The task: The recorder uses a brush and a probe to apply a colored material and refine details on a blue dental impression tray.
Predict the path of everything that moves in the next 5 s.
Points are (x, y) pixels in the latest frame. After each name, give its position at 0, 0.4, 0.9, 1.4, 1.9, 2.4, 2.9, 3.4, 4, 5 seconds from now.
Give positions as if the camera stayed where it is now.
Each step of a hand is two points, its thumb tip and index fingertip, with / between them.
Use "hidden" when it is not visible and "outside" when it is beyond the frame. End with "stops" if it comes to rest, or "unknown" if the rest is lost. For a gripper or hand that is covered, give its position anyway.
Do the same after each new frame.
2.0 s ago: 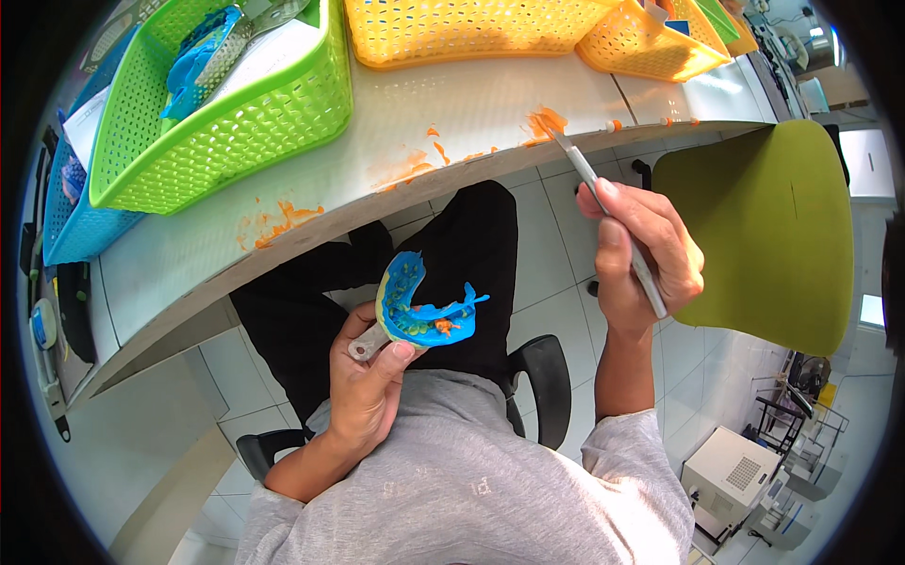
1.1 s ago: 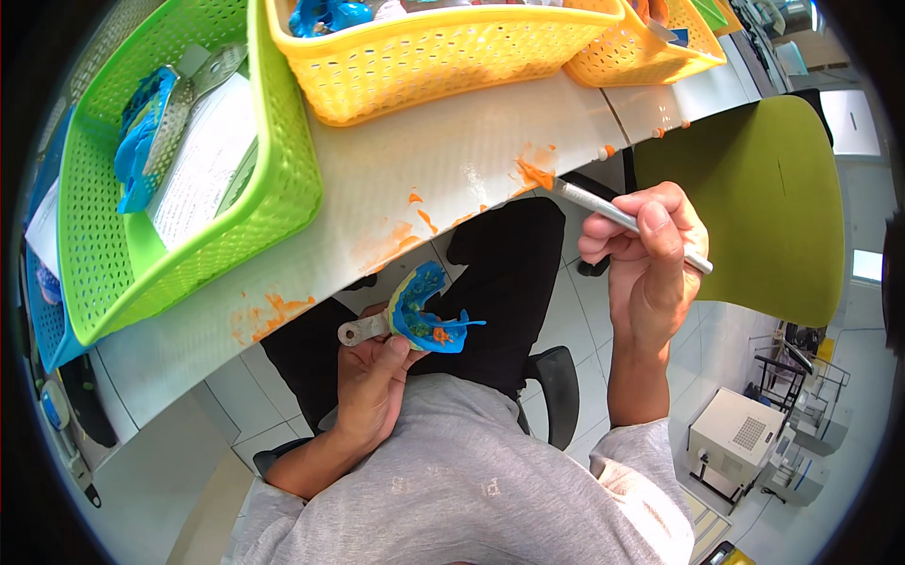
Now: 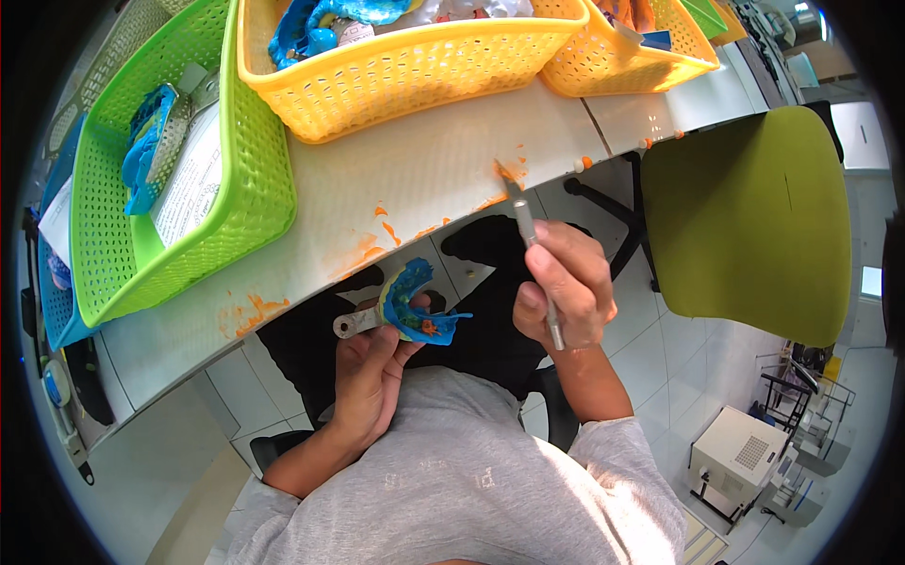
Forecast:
blue dental impression tray with metal handle: (406, 309) (403, 312) (406, 331) (381, 364) (377, 344) (377, 343) (384, 347) stops
silver metal craft knife: (533, 254) (540, 274) (609, 242) (595, 238) (637, 338) (568, 414) (551, 399) (548, 400) (552, 404) (553, 416)
left hand: (389, 327)/(400, 296) (388, 340)/(390, 295) (416, 374)/(397, 310) (409, 406)/(357, 339) (394, 402)/(365, 303) (369, 404)/(391, 307) (369, 411)/(372, 286) unknown
right hand: (518, 263)/(533, 251) (534, 277)/(540, 279) (647, 246)/(619, 233) (646, 235)/(603, 230) (669, 407)/(667, 325) (581, 432)/(596, 415) (561, 409)/(567, 393) (554, 411)/(561, 391) (562, 421)/(574, 404) (541, 437)/(558, 411)

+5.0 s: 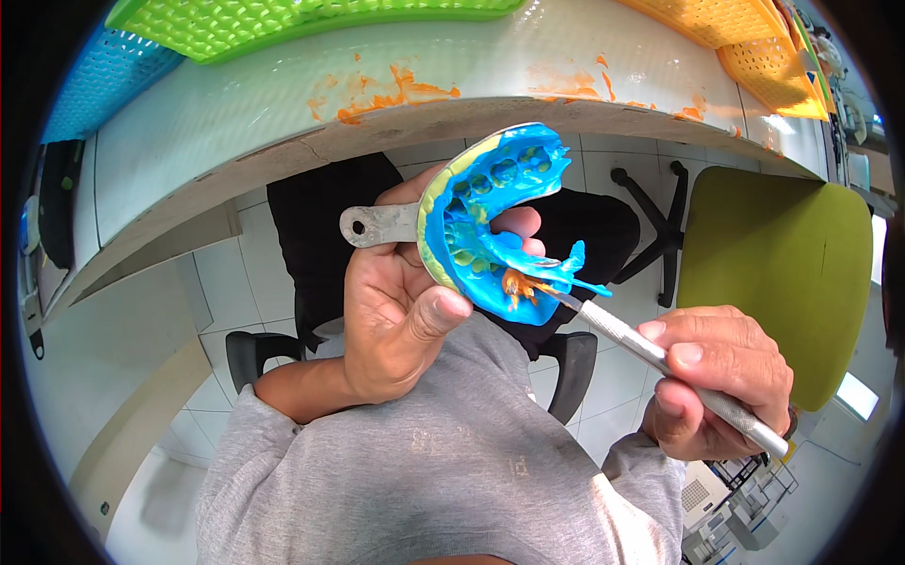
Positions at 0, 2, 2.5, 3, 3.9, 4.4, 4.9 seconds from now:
right hand: (627, 385)/(681, 348) (641, 380)/(685, 351) (648, 409)/(677, 348) (636, 367)/(675, 343) stops

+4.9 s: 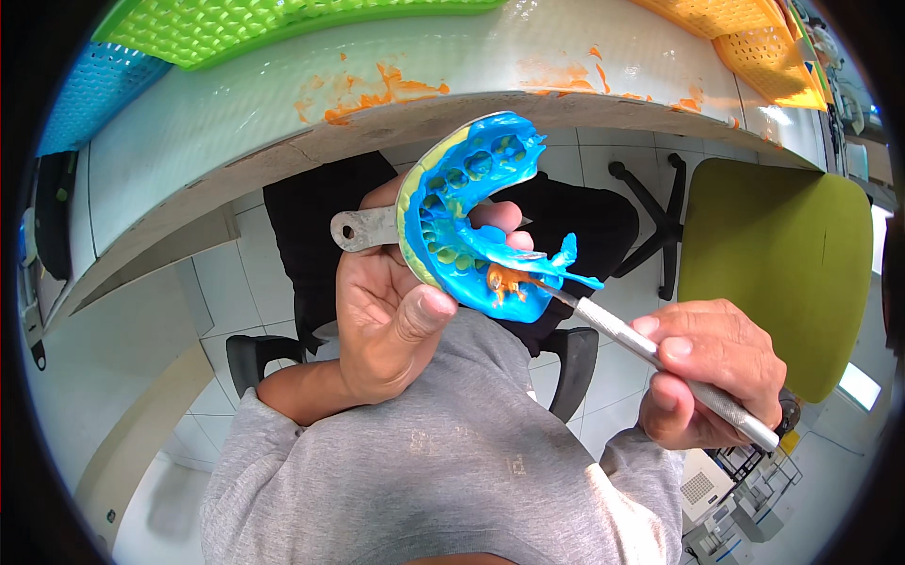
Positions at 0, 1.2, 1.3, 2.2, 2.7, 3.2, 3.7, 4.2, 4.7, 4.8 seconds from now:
blue dental impression tray with metal handle: hidden (466, 219) (464, 217) (459, 264) (449, 271) (454, 266) (456, 260) (454, 259) (464, 256) (465, 253)
silver metal craft knife: (652, 353) (651, 354) (650, 351) (705, 248) (711, 228) (705, 208) (703, 193) (655, 176) (640, 208) (678, 239)
right hand: (628, 368)/(675, 344) (645, 401)/(680, 347) (641, 402)/(672, 343) (702, 256)/(719, 244) (745, 253)/(724, 228) (734, 219)/(715, 202) (736, 201)/(709, 180) (623, 198)/(657, 179) (622, 223)/(646, 213) (660, 269)/(685, 246)

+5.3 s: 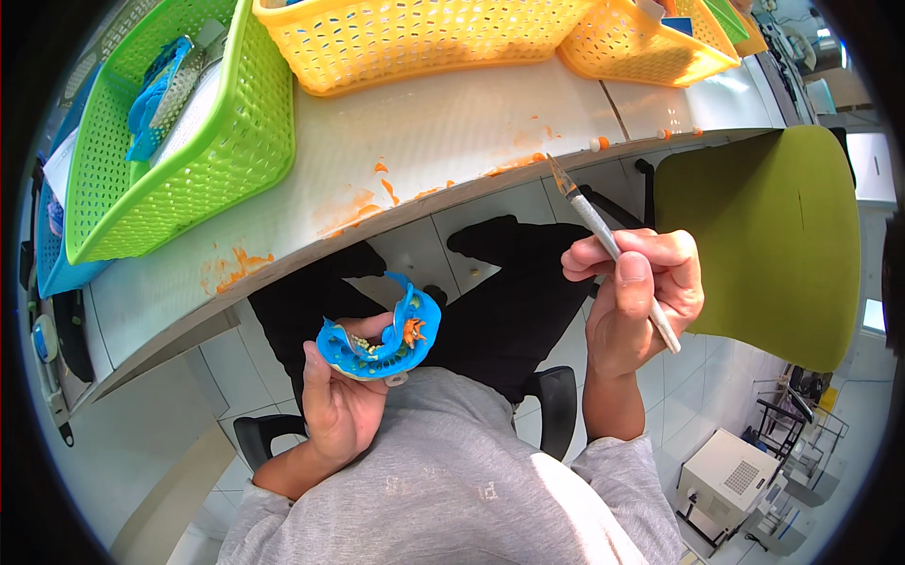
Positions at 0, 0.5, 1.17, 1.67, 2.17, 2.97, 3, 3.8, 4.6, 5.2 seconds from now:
blue dental impression tray with metal handle: (385, 343) (380, 344) (380, 374) (388, 371) (386, 374) hidden hidden (382, 364) stops
silver metal craft knife: (614, 250) (608, 250) (516, 411) (489, 414) (486, 412) (492, 408) (492, 407) (505, 408) (519, 415) (483, 408)
left hand: (296, 342)/(371, 322) (293, 348)/(370, 321) (292, 404)/(358, 284) (317, 428)/(366, 281) (317, 433)/(372, 288) unknown
right hand: (624, 254)/(628, 242) (627, 244)/(615, 236) (512, 417)/(528, 394) (485, 432)/(499, 397) (477, 414)/(488, 394) (486, 402)/(488, 392) (486, 401)/(488, 391) (485, 407)/(509, 395) (539, 496)/(573, 421) (448, 433)/(510, 392)

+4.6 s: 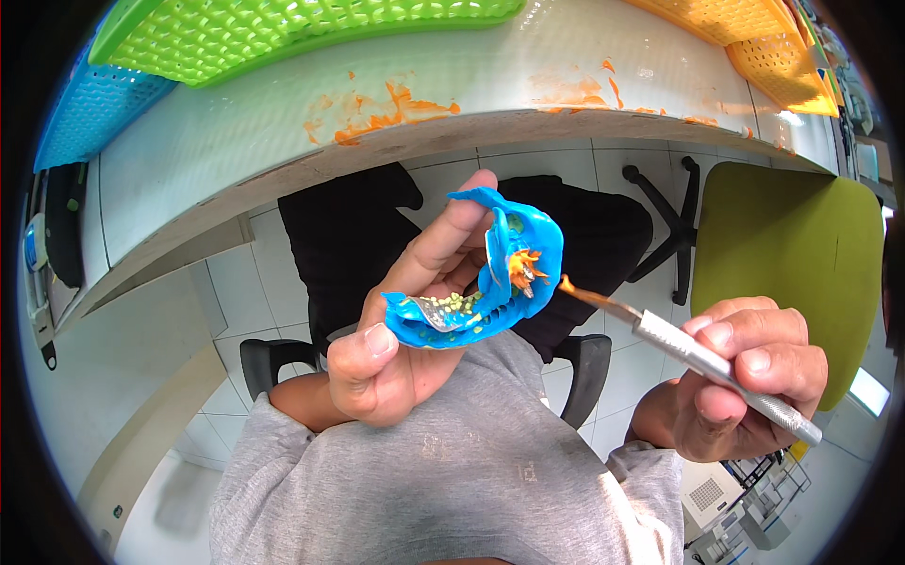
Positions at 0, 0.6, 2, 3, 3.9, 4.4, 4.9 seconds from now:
silver metal craft knife: (693, 355) (675, 341) (670, 348) (663, 355) (666, 348) (656, 348) (661, 342)
right hand: (708, 440)/(743, 362) (631, 369)/(698, 327) (622, 363)/(690, 343) (624, 357)/(690, 341) (625, 352)/(686, 335) (615, 348)/(678, 333) (620, 345)/(684, 329)

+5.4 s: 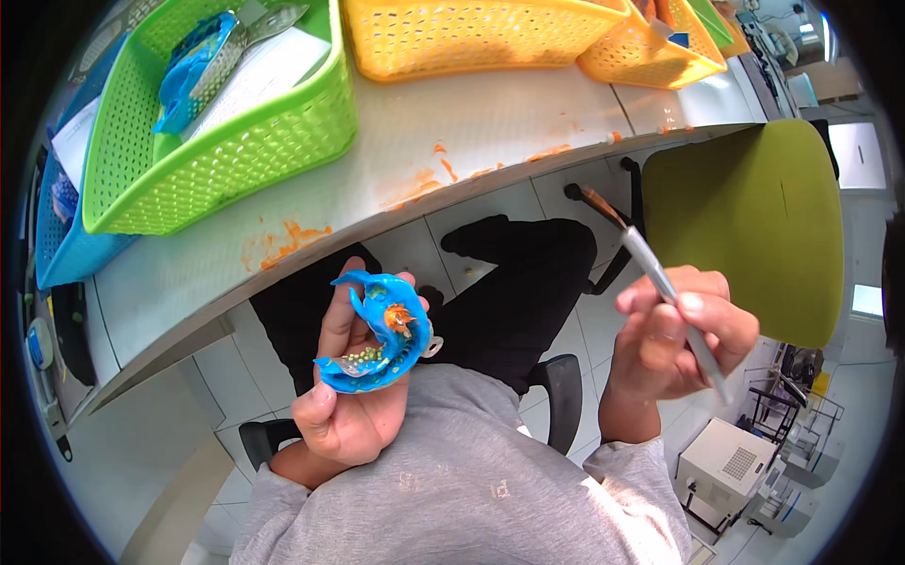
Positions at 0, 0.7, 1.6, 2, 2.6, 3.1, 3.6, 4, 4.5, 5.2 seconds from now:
blue dental impression tray with metal handle: (389, 339) (410, 341) (101, 381) (102, 337) (108, 310) stops
silver metal craft knife: (662, 287) (599, 268) (584, 278) (574, 267) (568, 217) (560, 329) (568, 372) (734, 280) (726, 252) (722, 212)
left hand: (316, 397)/(352, 263) (346, 387)/(374, 269) (61, 385)/(74, 327) (104, 375)/(74, 315) (120, 338)/(84, 317) (484, 385)/(451, 282) (480, 372)/(476, 366) (465, 334)/(461, 328) (409, 116)/(470, 107) (370, 215)/(453, 172)
right hand: (647, 300)/(687, 291) (597, 264)/(607, 248) (583, 280)/(600, 267) (585, 272)/(587, 255) (603, 228)/(580, 219) (570, 328)/(569, 310) (569, 386)/(563, 373) (748, 287)/(739, 272) (738, 261)/(728, 239) (730, 227)/(732, 218)

